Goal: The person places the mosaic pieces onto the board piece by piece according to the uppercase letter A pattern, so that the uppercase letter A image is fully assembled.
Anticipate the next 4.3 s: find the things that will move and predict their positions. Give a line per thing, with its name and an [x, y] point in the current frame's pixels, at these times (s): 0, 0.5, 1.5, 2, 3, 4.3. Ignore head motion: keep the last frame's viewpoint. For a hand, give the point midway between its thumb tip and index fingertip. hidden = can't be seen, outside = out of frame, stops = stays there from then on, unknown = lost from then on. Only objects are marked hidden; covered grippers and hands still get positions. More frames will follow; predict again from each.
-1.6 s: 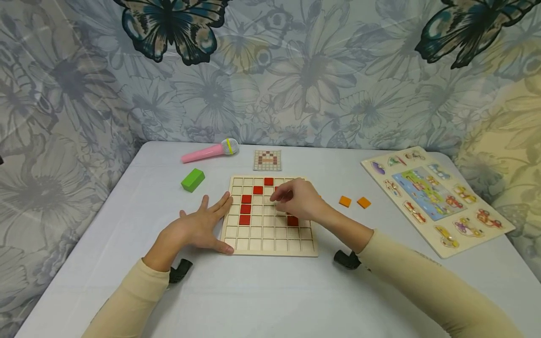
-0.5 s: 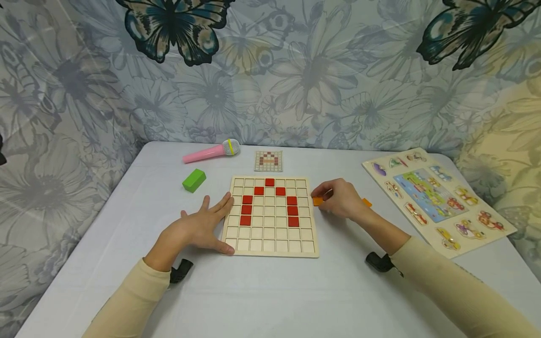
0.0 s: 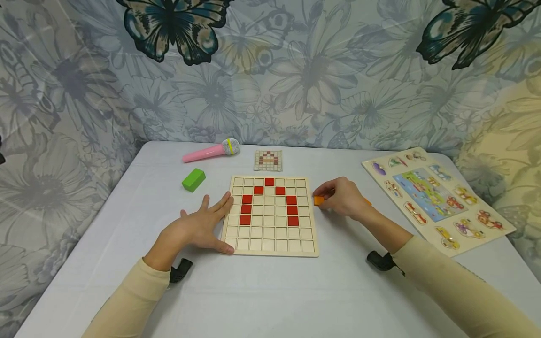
orange square mosaic tile: [319, 200] [308, 201] [265, 208] [259, 209] stops
right hand: [325, 203] [312, 203] [271, 212] [266, 212] [280, 207] [345, 200]

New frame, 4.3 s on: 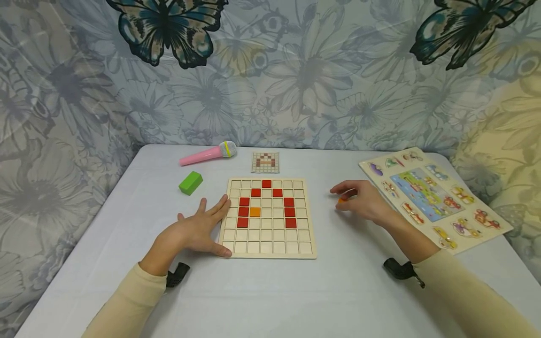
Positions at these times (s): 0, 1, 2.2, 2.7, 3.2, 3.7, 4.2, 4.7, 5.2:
orange square mosaic tile: [342, 201] [341, 202] [307, 203] [290, 207] [276, 210] [268, 211] stops
right hand: [342, 201] [347, 205] [314, 205] [297, 209] [282, 213] [275, 214] [273, 216] [273, 216] [286, 207]

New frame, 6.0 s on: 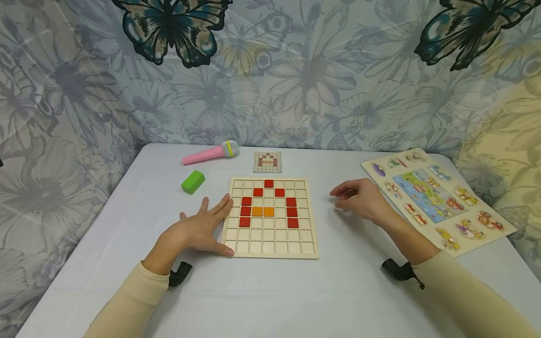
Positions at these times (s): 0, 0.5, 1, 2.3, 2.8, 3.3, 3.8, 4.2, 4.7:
orange square mosaic tile: hidden hidden [365, 203] [345, 198] [323, 198] [302, 204] [287, 209] [283, 211] [281, 212]
right hand: [342, 201] [362, 202] [371, 204] [351, 201] [330, 201] [308, 208] [294, 211] [290, 212] [287, 215]

